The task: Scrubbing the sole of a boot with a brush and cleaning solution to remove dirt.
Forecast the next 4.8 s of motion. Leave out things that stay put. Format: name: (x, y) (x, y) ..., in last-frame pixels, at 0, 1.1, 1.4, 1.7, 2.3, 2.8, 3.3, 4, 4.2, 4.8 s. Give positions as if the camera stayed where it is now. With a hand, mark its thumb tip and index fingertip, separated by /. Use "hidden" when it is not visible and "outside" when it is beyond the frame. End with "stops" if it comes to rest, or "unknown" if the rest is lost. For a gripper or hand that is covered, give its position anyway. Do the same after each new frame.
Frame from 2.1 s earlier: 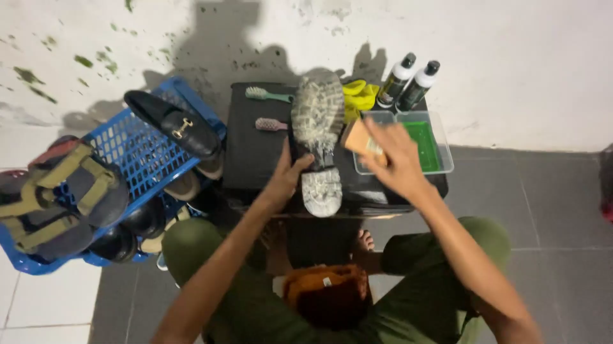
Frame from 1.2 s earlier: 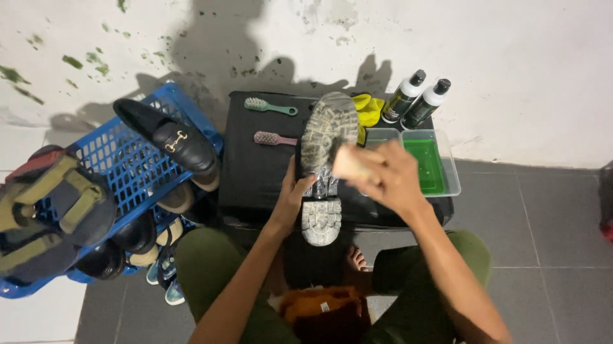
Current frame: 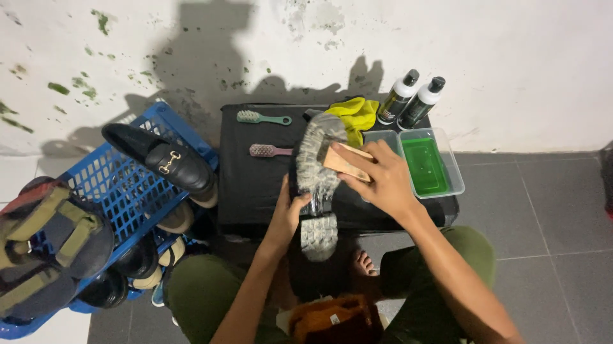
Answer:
black shoe with soapy treaded sole: (319, 183) (302, 199) (301, 198) (300, 197) (305, 198) stops
wooden scrubbing brush: (349, 161) (319, 162) (310, 178) (311, 170) (321, 166) (312, 186) (317, 166) (311, 188) (321, 171) (314, 176)
left hand: (317, 189)/(294, 164) (303, 199)/(287, 179) (304, 197)/(295, 189) (300, 197)/(284, 179) (304, 198)/(288, 180) (306, 200)/(295, 183) (309, 198)/(290, 178) (312, 204)/(298, 194) (309, 204)/(294, 195) (308, 200)/(297, 187)
right hand: (341, 174)/(339, 150) (316, 173)/(314, 154) (308, 193)/(314, 181) (305, 182)/(312, 173) (316, 176)/(311, 157) (310, 202)/(324, 197) (310, 179)/(332, 182) (308, 199)/(328, 198) (313, 185)/(334, 186) (317, 191)/(331, 189)

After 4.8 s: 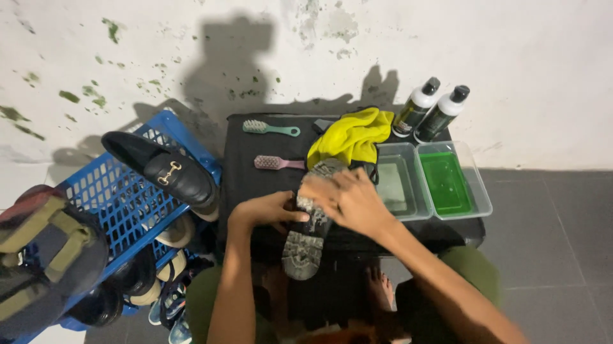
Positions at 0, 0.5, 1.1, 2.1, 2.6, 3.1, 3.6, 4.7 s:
wooden scrubbing brush: (320, 189) (315, 192) (324, 186) (333, 196) (344, 206) (336, 224) (347, 203) (348, 199)
right hand: (322, 207)/(339, 205) (315, 210)/(333, 210) (319, 202)/(339, 199) (331, 211)/(345, 210) (338, 220)/(344, 210) (329, 237)/(335, 226) (340, 216)/(344, 203) (341, 212)/(347, 202)

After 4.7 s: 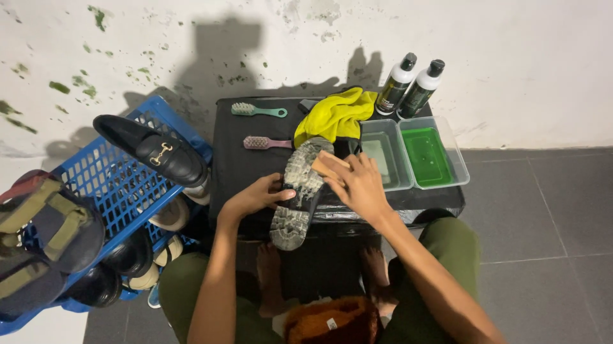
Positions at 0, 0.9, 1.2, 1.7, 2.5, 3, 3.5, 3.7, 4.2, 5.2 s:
black shoe with soapy treaded sole: (301, 192) (301, 192) (300, 193) (302, 192) (301, 193) (303, 190) (302, 195) (304, 199) (307, 182) (285, 148)
wooden scrubbing brush: (331, 167) (322, 184) (320, 191) (330, 175) (332, 176) (308, 216) (315, 213) (330, 213) (348, 201) (362, 187)
left hand: (303, 190)/(283, 173) (301, 193)/(284, 175) (299, 194)/(283, 175) (301, 192)/(283, 174) (302, 194)/(283, 175) (297, 192)/(281, 177) (297, 198)/(291, 184) (296, 199)/(291, 186) (297, 189)/(280, 165) (282, 150)/(256, 148)
right hand: (325, 179)/(331, 170) (317, 196)/(331, 196) (316, 205)/(332, 203) (325, 189)/(344, 191) (326, 189)/(344, 193) (306, 232)/(326, 229) (310, 227)/(319, 221) (325, 224)/(318, 201) (346, 208)/(343, 182) (355, 198)/(372, 172)

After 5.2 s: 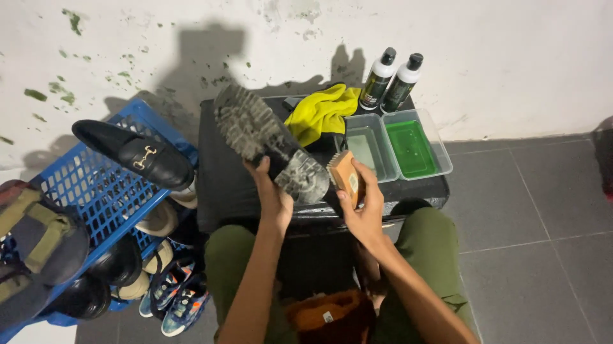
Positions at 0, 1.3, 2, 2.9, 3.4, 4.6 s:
wooden scrubbing brush: (346, 178) (350, 178) (337, 183) (334, 186) (335, 186) (327, 198)
left hand: (265, 145)/(240, 146) (295, 153)/(273, 142) (282, 156)/(267, 144) (281, 152)/(255, 144) (282, 156)/(257, 140) (274, 154)/(249, 139)
right hand: (340, 189)/(355, 163) (342, 187)/(352, 162) (330, 195)/(336, 171) (328, 197)/(331, 173) (330, 197)/(332, 172) (320, 208)/(318, 186)

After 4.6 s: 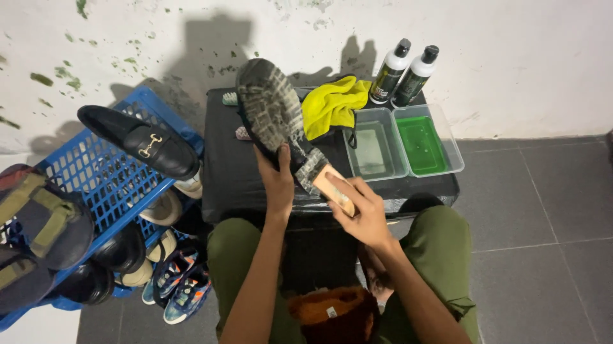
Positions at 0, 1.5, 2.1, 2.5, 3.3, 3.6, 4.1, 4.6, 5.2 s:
black shoe with soapy treaded sole: (280, 126) (273, 126) (271, 126) (279, 124) (291, 127) (292, 127) (304, 133) (317, 165) (317, 173)
wooden scrubbing brush: (335, 190) (330, 189) (338, 182) (328, 192) (332, 184) (333, 184) (338, 184) (358, 167) (359, 168)
left hand: (283, 143)/(257, 127) (279, 145)/(246, 137) (279, 139)/(243, 131) (284, 143)/(256, 132) (291, 143)/(269, 125) (292, 143)/(270, 125) (295, 155)/(278, 138) (311, 167)/(291, 146) (322, 177)/(318, 153)
right hand: (328, 201)/(327, 178) (326, 201)/(323, 180) (335, 191)/(334, 169) (326, 204)/(323, 183) (327, 196)/(327, 174) (329, 196)/(329, 173) (333, 196)/(335, 175) (355, 175)/(357, 153) (354, 177)/(357, 155)

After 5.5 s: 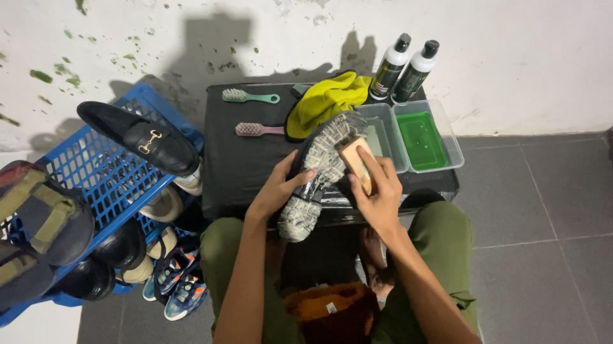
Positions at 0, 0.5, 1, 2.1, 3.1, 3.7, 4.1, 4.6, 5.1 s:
black shoe with soapy treaded sole: (319, 172) (318, 172) (321, 177) (324, 182) (321, 167) (314, 150) (320, 154) (326, 157) (325, 162)
wooden scrubbing brush: (359, 164) (351, 173) (380, 155) (374, 160) (359, 166) (356, 168) (354, 168) (363, 163) (369, 163)
left hand: (321, 175)/(316, 149) (320, 175)/(316, 149) (314, 180)/(302, 156) (322, 190)/(308, 160) (316, 173)/(313, 148) (304, 159)/(294, 136) (320, 160)/(304, 131) (324, 167)/(308, 136) (322, 164)/(313, 135)
right hand: (354, 174)/(358, 152) (345, 186)/(349, 163) (373, 164)/(383, 140) (366, 169)/(375, 143) (352, 180)/(359, 155) (351, 178)/(354, 155) (347, 178)/(351, 154) (357, 172)/(367, 147) (364, 172)/(375, 149)

